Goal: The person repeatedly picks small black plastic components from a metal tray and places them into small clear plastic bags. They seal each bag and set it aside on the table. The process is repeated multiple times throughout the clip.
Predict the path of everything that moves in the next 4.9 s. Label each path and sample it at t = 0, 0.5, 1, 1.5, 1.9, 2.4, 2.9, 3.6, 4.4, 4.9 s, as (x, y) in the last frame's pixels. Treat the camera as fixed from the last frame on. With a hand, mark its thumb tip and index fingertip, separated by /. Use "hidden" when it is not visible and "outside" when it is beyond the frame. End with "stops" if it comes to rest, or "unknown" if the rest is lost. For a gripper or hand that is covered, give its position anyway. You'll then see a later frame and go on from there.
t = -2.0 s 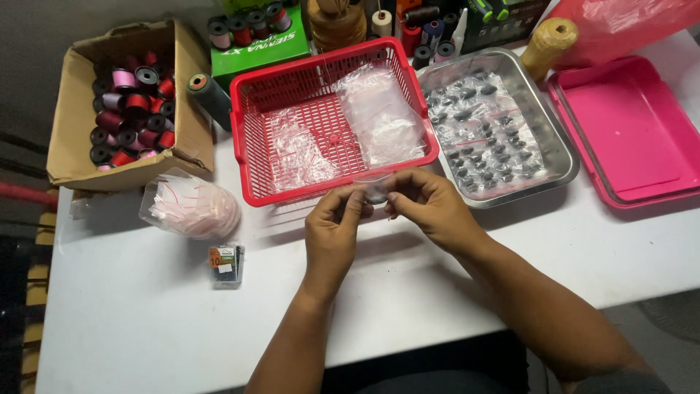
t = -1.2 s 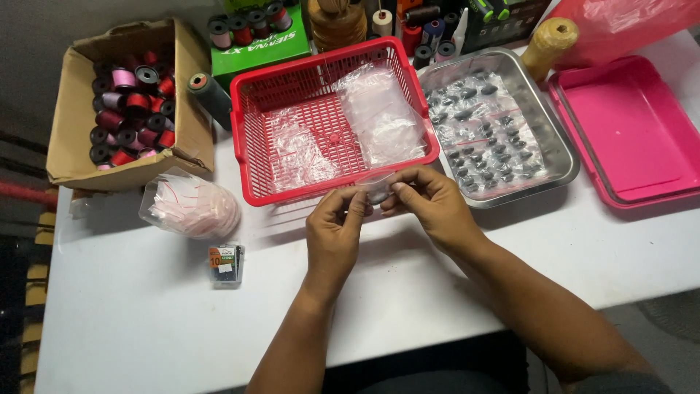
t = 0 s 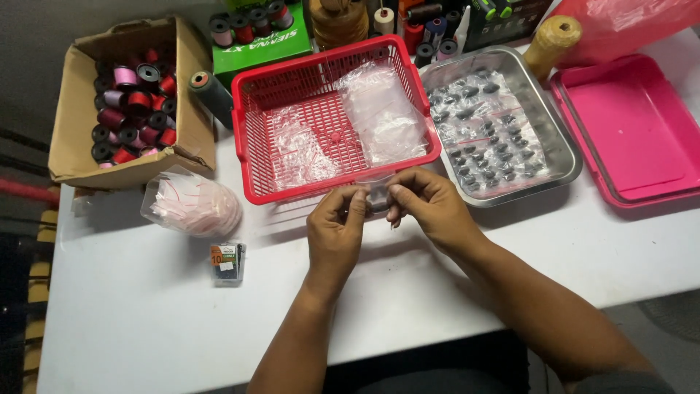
left hand: (361, 190)/(369, 191) (386, 209)/(375, 190) (370, 194)/(374, 193) (369, 192)/(375, 192) (366, 193)/(373, 189) (366, 192)/(372, 194) (362, 192)/(369, 195) (363, 195)/(370, 194) (369, 196)/(373, 198) (376, 195)/(378, 196)

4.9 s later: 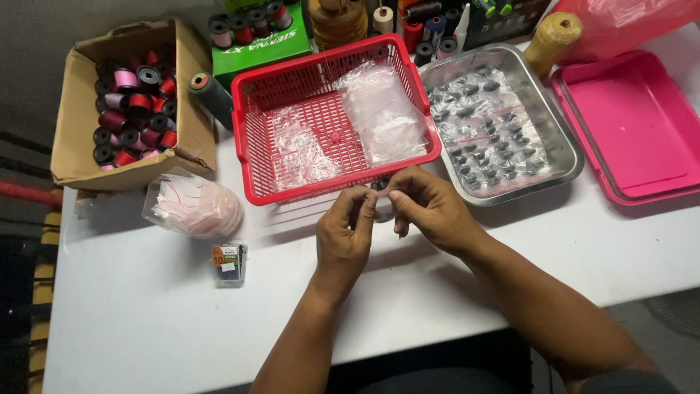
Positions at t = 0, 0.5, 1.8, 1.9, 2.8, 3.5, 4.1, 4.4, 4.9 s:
small clear zip bag with a black oval piece: (383, 206) (384, 204) (379, 196) (386, 190) (395, 210) (392, 209) stops
right hand: (392, 194)/(385, 192) (397, 189)/(390, 190) (380, 210)/(377, 183) (384, 202)/(381, 179) (383, 208)/(382, 201) (386, 207)/(386, 205) (398, 197)/(396, 192) (401, 196)/(399, 194) (395, 201)/(394, 194)

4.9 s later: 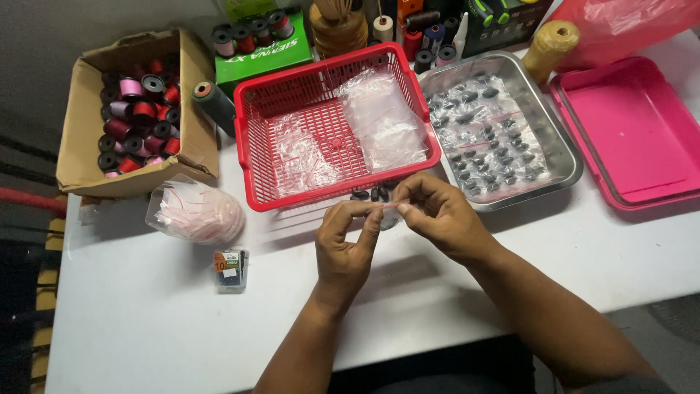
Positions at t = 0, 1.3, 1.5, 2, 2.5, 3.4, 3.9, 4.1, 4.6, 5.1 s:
left hand: (380, 209)/(381, 207) (384, 212)/(385, 214) (386, 213)/(386, 216) (386, 210)/(386, 214) (386, 210)/(386, 213) (373, 206)/(383, 212) (378, 209)/(382, 213) (352, 203)/(364, 190) (395, 217)/(374, 185) (374, 204)/(384, 198)
right hand: (395, 207)/(393, 200) (391, 199)/(383, 210) (393, 196)/(381, 212) (394, 196)/(383, 216) (386, 206)/(382, 216) (393, 202)/(377, 207) (393, 204)/(379, 212) (390, 202)/(371, 202) (390, 208)/(375, 185) (386, 209)/(379, 192)

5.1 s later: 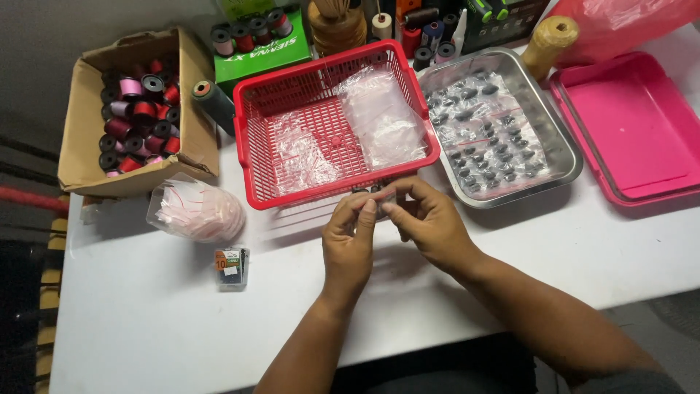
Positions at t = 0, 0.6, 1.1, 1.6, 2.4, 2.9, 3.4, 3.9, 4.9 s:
left hand: (373, 202)/(383, 195) (374, 201)/(375, 191) (382, 206)/(384, 200) (384, 205)/(390, 203) (384, 205)/(388, 204) (372, 199)/(381, 203) (371, 200)/(381, 197) (407, 217)/(404, 199) (397, 217)/(392, 201)
right hand: (385, 206)/(378, 190) (389, 202)/(383, 196) (389, 201)/(388, 198) (399, 190)/(389, 200) (396, 190)/(383, 198) (387, 204)/(382, 204) (392, 200)/(387, 204) (399, 194)/(393, 193) (396, 204)/(405, 211)

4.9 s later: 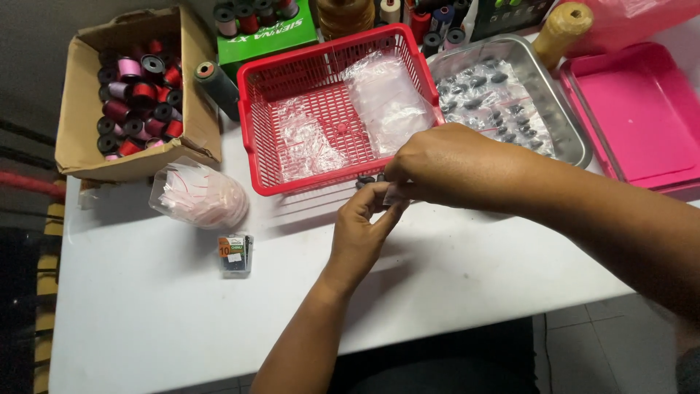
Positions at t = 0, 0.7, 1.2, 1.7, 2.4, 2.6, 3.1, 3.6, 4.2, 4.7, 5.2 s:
small clear zip bag with a black oval piece: (394, 195) (401, 185) (411, 182) (422, 139) (439, 113) (452, 85) (497, 85) (500, 82) (496, 106) hidden hidden
left hand: (407, 204)/(402, 188) (397, 194)/(397, 187) (400, 200)/(394, 187) (404, 204)/(400, 196) (409, 210)/(406, 203) (411, 211)/(409, 204) (419, 219)/(419, 212) (429, 221)/(428, 213) stops
right hand: (406, 191)/(415, 198) (412, 185)/(413, 185) (422, 170)/(426, 173) (433, 133)/(444, 141) (450, 101)/(461, 105) (470, 77)/(490, 86) (507, 82)/(514, 82) (515, 78)/(519, 85) (508, 118)/(500, 114) (512, 116)/(496, 112) (485, 104)/(480, 96)

